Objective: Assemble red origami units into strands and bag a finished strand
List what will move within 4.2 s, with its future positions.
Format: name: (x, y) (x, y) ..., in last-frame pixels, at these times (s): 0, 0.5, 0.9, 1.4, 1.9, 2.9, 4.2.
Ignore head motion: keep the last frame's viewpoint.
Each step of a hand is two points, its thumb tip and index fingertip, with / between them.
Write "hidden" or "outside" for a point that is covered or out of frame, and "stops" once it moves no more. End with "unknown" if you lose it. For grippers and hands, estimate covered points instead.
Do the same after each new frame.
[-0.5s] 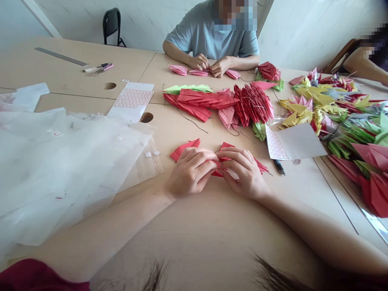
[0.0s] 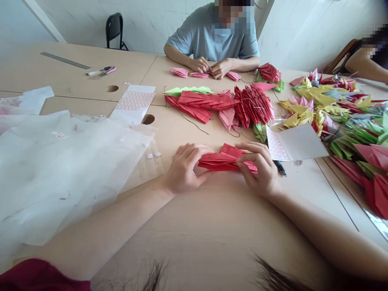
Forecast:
left hand: (212, 169)/(213, 156) (208, 162)/(212, 161) (210, 165)/(216, 162) (211, 166)/(216, 164) (214, 171)/(218, 171) (211, 168)/(219, 164) (214, 168)/(217, 166)
right hand: (240, 163)/(238, 163) (235, 163)/(232, 162) (230, 163)/(226, 162) (224, 166)/(220, 166) (221, 172)/(216, 170) (227, 163)/(224, 161) (228, 167)/(223, 167)

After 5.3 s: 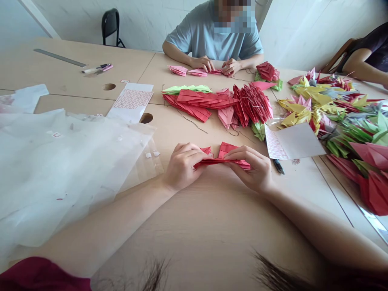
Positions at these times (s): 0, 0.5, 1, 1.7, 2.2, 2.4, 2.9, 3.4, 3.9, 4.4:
red origami strand: (219, 162) (221, 165) (222, 164) (216, 155) (216, 155) (214, 160) (213, 167) stops
left hand: (210, 161)/(214, 160) (209, 162)/(214, 163) (213, 167)/(217, 169) (210, 161)/(211, 157) (210, 160)/(213, 156) (210, 160)/(214, 158) (210, 163)/(215, 161) (211, 166)/(216, 164) stops
right hand: (229, 163)/(226, 160) (224, 165)/(217, 163) (221, 169)/(219, 166) (232, 160)/(235, 149) (233, 161)/(232, 159) (232, 164)/(229, 163) (221, 172)/(224, 161) (220, 171)/(228, 162) (226, 167)/(224, 171) (225, 170)/(227, 172)

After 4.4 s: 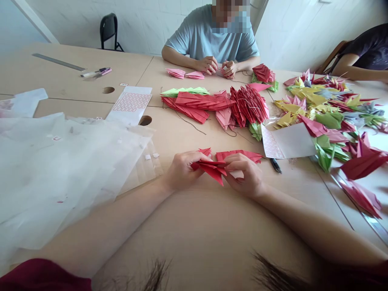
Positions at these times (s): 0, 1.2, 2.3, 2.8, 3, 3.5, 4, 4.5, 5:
red origami strand: (212, 169) (215, 155) (216, 161) (218, 161) (215, 156) (214, 154) (215, 153) (216, 169) (216, 161)
left hand: (207, 165)/(213, 166) (209, 160)/(209, 158) (210, 167)/(217, 163) (209, 168)/(217, 164) (204, 159)/(208, 159) (204, 158)/(208, 157) (208, 162)/(209, 157) (208, 167)/(212, 166) (212, 168)/(210, 170)
right hand: (223, 170)/(224, 172) (236, 155)/(235, 156) (227, 165)/(222, 166) (230, 165)/(226, 165) (239, 154)/(236, 152) (237, 152)/(234, 149) (240, 157)/(243, 142) (222, 167)/(218, 167) (218, 171)/(217, 170)

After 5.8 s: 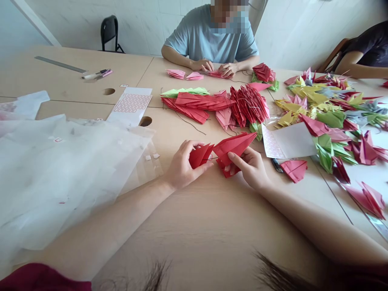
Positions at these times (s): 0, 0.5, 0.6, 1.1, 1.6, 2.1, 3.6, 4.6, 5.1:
left hand: (211, 163)/(205, 147) (214, 175)/(214, 149) (214, 175)/(215, 150) (213, 168)/(210, 149) (211, 166)/(211, 150) (213, 170)/(211, 149) (199, 161)/(204, 147) (219, 175)/(210, 147) (213, 169)/(207, 147)
right hand: (230, 154)/(230, 157) (234, 150)/(231, 153) (233, 150)/(230, 152) (233, 150)/(232, 154) (232, 150)/(230, 153) (234, 148)/(230, 154) (232, 156)/(231, 159) (227, 156)/(226, 160) (227, 155)/(226, 164)

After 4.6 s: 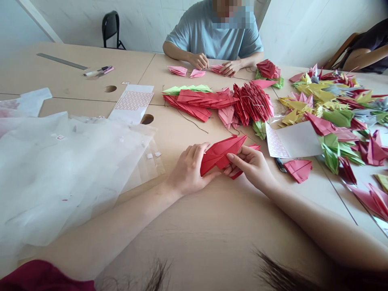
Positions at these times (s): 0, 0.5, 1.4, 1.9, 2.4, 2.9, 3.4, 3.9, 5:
red origami strand: (221, 154) (221, 154) (221, 153) (222, 154) (222, 156) (203, 176) (204, 178) (200, 182) (214, 156)
left hand: (221, 174)/(212, 146) (216, 167)/(209, 145) (209, 154)/(204, 143) (213, 157)/(214, 158) (198, 145)/(214, 164) (206, 152)/(218, 179) (208, 155)/(223, 180) (208, 168)/(224, 178) (217, 164)/(223, 164)
right hand: (230, 155)/(229, 159) (230, 154)/(228, 163) (247, 142)/(245, 151) (249, 140)/(248, 146) (250, 141)/(248, 149) (227, 168)/(222, 167) (235, 160)/(234, 162) (238, 154)/(238, 156) (250, 144)/(246, 148)

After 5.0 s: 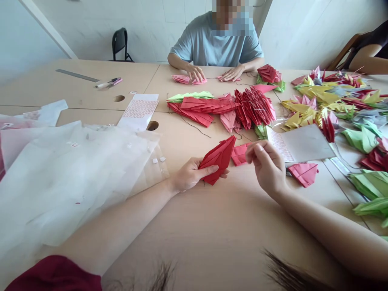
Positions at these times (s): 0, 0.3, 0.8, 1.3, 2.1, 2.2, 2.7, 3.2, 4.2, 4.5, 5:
red origami strand: (217, 160) (221, 166) (217, 165) (216, 166) (211, 157) (211, 156) (213, 163) (217, 168) (165, 156) stops
red origami strand: (242, 154) (242, 154) (242, 154) (242, 154) (242, 154) (242, 154) (242, 154) (242, 154) (226, 158) (222, 162) (223, 148)
left hand: (220, 167)/(225, 168) (223, 170)/(232, 172) (224, 178)/(230, 179) (225, 173)/(228, 176) (219, 162)/(225, 168) (219, 161)/(225, 167) (222, 167)/(228, 171) (226, 174)/(230, 183) (206, 151)/(202, 148) (215, 162)/(210, 164) (207, 156)/(205, 155)
right hand: (252, 148)/(248, 152) (225, 164)/(216, 157) (215, 142)/(210, 155) (213, 146)/(206, 155) (223, 143)/(209, 165) (219, 147)/(213, 165) (218, 146)/(217, 158) (227, 150)/(227, 162) (227, 166)/(216, 145) (228, 172)/(216, 141) (256, 145)/(248, 145)

